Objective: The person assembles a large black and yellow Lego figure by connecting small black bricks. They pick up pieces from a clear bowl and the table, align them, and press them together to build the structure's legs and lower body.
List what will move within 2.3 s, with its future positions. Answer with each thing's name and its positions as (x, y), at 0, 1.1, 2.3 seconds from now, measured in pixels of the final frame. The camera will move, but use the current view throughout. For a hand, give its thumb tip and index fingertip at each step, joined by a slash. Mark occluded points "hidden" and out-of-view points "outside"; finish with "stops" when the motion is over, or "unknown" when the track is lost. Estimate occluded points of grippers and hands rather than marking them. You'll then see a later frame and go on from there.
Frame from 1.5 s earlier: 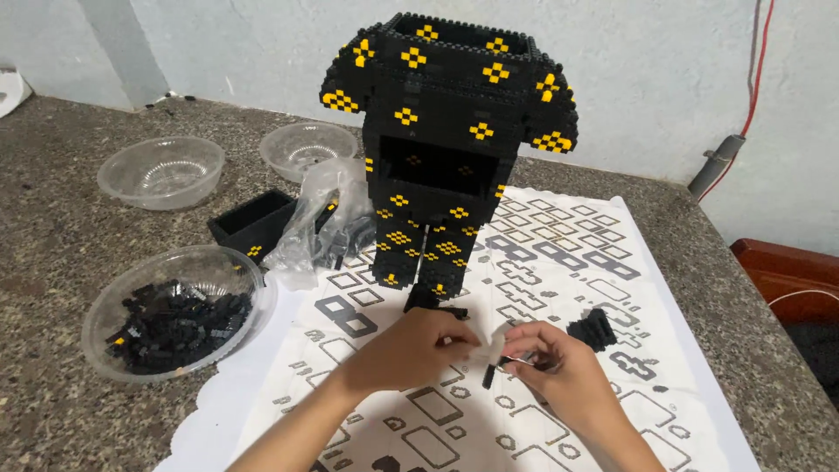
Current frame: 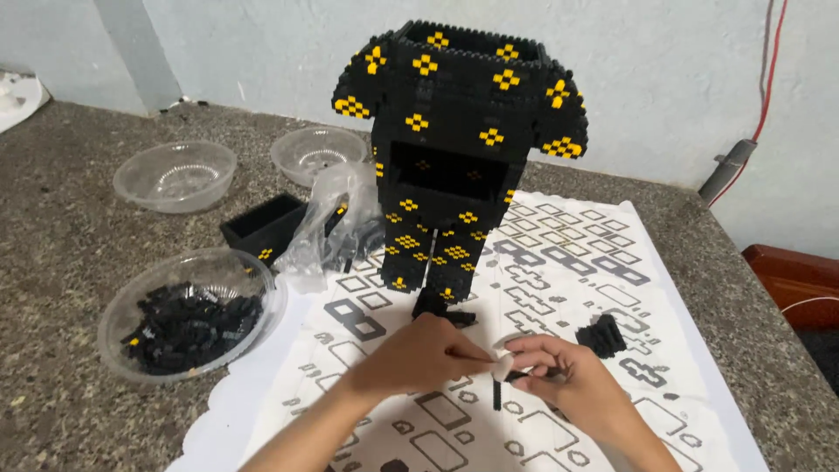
small white plastic hammer: (502, 366) (374, 231) (484, 348)
thin angled black brick assembly: (505, 380) (511, 350) (515, 350)
left hand: (505, 366)/(497, 373) (371, 237)/(389, 264) (468, 355)/(472, 338)
right hand: (518, 381)/(504, 349) (526, 359)/(514, 342) (514, 363)/(509, 336)

